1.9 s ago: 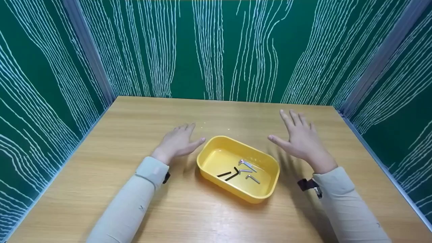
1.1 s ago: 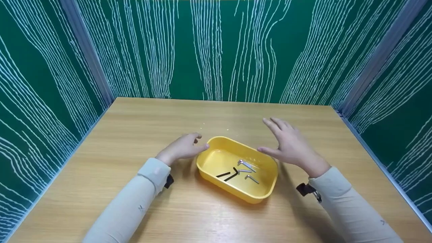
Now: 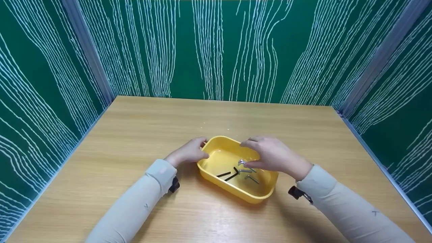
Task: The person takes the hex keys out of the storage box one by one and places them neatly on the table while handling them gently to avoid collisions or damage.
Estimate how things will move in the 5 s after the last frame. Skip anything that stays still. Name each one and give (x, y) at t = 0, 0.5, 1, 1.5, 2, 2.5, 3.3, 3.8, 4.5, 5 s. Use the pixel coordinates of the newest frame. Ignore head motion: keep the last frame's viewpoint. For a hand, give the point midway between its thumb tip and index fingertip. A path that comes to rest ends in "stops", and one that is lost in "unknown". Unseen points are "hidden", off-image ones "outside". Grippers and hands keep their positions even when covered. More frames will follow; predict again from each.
black hex key: (234, 175) (234, 175) (234, 175) (233, 176) (233, 178) (232, 179) (234, 168) (237, 163) (242, 158) (245, 154)
right hand: (251, 155) (246, 166) (243, 174) (241, 178) (242, 179) (242, 178) (245, 169) (250, 165) (252, 160) (257, 156)

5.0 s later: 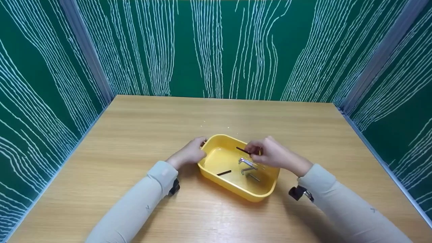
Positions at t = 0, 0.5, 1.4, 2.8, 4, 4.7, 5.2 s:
black hex key: (246, 152) (250, 146) (264, 141) (284, 135) (301, 131) (312, 130) (315, 133)
right hand: (258, 154) (260, 151) (270, 141) (290, 133) (306, 127) (316, 127) (321, 130)

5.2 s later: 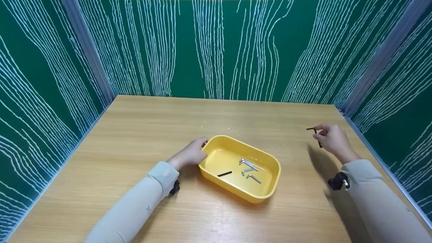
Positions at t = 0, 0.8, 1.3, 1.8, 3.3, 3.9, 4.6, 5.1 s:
black hex key: (317, 134) (317, 141) (318, 144) (318, 145) (320, 148) stops
right hand: (322, 131) (323, 137) (324, 142) (325, 145) (307, 129) (295, 130) (283, 136) (275, 140)

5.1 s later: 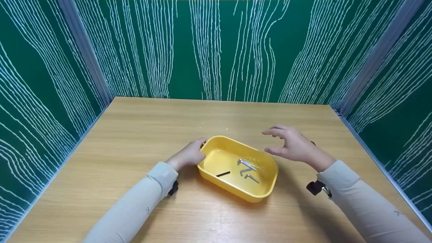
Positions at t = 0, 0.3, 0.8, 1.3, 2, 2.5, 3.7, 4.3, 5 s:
right hand: (272, 140) (266, 144) (259, 148) (250, 153) (238, 163) (234, 171) (234, 177) (242, 171) (246, 167)

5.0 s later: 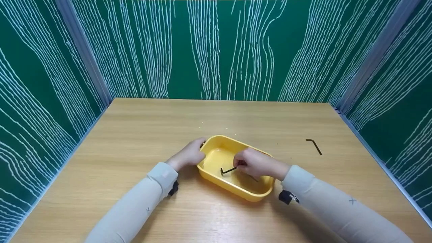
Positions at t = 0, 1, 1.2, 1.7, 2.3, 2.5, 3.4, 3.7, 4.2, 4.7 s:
black hex key: (228, 171) (232, 159) (233, 157) (238, 148) (245, 139) (250, 137) (264, 132) (269, 132) (281, 130) (293, 131)
right hand: (246, 167) (249, 158) (251, 157) (255, 152) (261, 145) (265, 142) (280, 138) (284, 137) (295, 135) (307, 135)

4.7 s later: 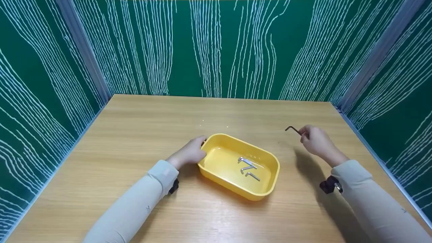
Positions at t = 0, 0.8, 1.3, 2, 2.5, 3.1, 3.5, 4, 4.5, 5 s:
black hex key: (295, 130) (307, 136) (309, 141) (308, 145) (308, 145) (306, 143) (306, 143) hidden hidden hidden
right hand: (309, 134) (322, 140) (325, 145) (323, 148) (322, 148) (319, 144) (313, 138) (302, 135) (290, 135) (283, 140)

